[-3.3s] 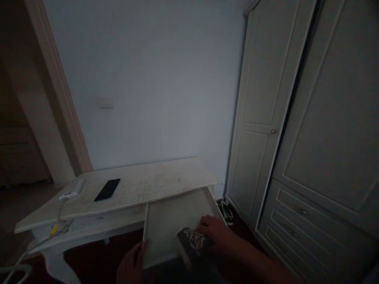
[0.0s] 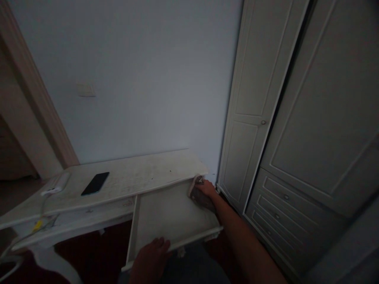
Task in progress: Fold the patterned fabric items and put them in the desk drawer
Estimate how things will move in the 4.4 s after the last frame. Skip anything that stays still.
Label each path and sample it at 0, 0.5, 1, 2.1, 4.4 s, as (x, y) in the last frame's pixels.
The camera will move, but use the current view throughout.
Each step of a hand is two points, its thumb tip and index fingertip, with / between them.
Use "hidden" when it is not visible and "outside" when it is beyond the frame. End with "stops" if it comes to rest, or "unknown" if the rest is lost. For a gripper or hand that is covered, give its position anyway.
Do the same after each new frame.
brown patterned cloth: (200, 194) (207, 206) (203, 198) (135, 226) (162, 226)
white desk drawer: (171, 220) (170, 218) (172, 219) (177, 208) (175, 218)
right hand: (197, 187)/(200, 185) (206, 212)/(209, 204) (202, 204)/(205, 199) (132, 230)/(132, 233) unknown

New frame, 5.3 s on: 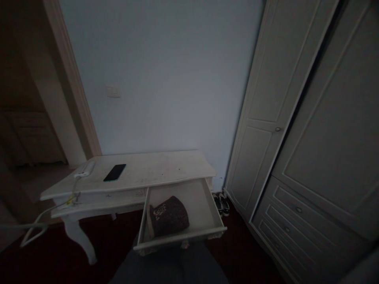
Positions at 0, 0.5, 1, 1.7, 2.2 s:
brown patterned cloth: (168, 218) (168, 218) (171, 217) (168, 200) (184, 215)

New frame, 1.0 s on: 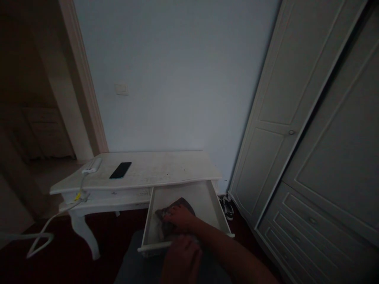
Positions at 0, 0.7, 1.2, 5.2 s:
brown patterned cloth: (174, 218) (172, 201) (188, 217) (237, 201)
left hand: (191, 258)/(192, 250) (168, 244)/(175, 240) (170, 243)/(177, 238) (163, 232)/(161, 218)
right hand: (172, 232)/(163, 219) (163, 200)/(168, 190) (192, 230)/(182, 213) (231, 191)/(231, 185)

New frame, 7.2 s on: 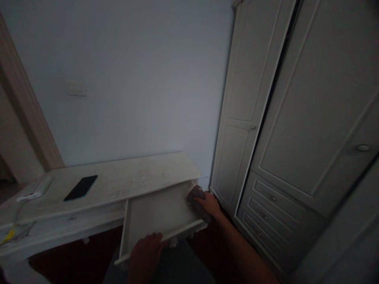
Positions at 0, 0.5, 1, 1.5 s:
brown patterned cloth: (198, 202) (198, 203) (198, 197) (230, 238)
white desk drawer: (161, 217) (164, 224) (164, 225) (165, 220)
left hand: (159, 241)/(161, 237) (161, 257)/(164, 251) (162, 255)/(165, 250) (163, 251)/(165, 246)
right hand: (196, 198)/(201, 198) (196, 202)/(201, 200) (195, 189)/(196, 193) (224, 221)/(224, 226)

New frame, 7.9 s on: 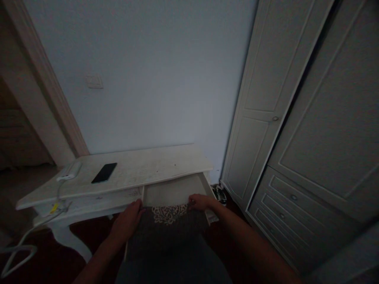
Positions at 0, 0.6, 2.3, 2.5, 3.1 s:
brown patterned cloth: (167, 227) (167, 230) (156, 218) (163, 224) (178, 205)
white desk drawer: (176, 196) (176, 196) (176, 196) (176, 196) (175, 205)
left hand: (144, 207)/(142, 209) (143, 222)/(139, 224) unknown
right hand: (190, 211)/(190, 206) (188, 216)/(186, 205) (168, 198)/(177, 180) (169, 208)/(166, 202) (176, 213)/(171, 198)

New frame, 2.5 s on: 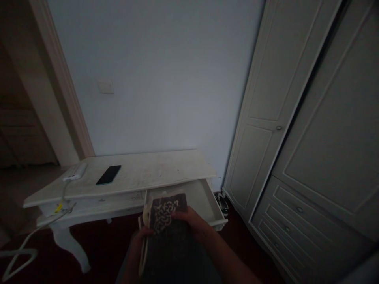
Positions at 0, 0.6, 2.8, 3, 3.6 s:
brown patterned cloth: (165, 230) (179, 212) (146, 259) (164, 252) (162, 238)
white desk drawer: (185, 205) (183, 210) (180, 210) (181, 212) (180, 204)
right hand: (172, 214)/(168, 208) (178, 220)/(173, 205) (155, 272)/(158, 267) (170, 263)/(172, 261) (164, 249)/(159, 243)

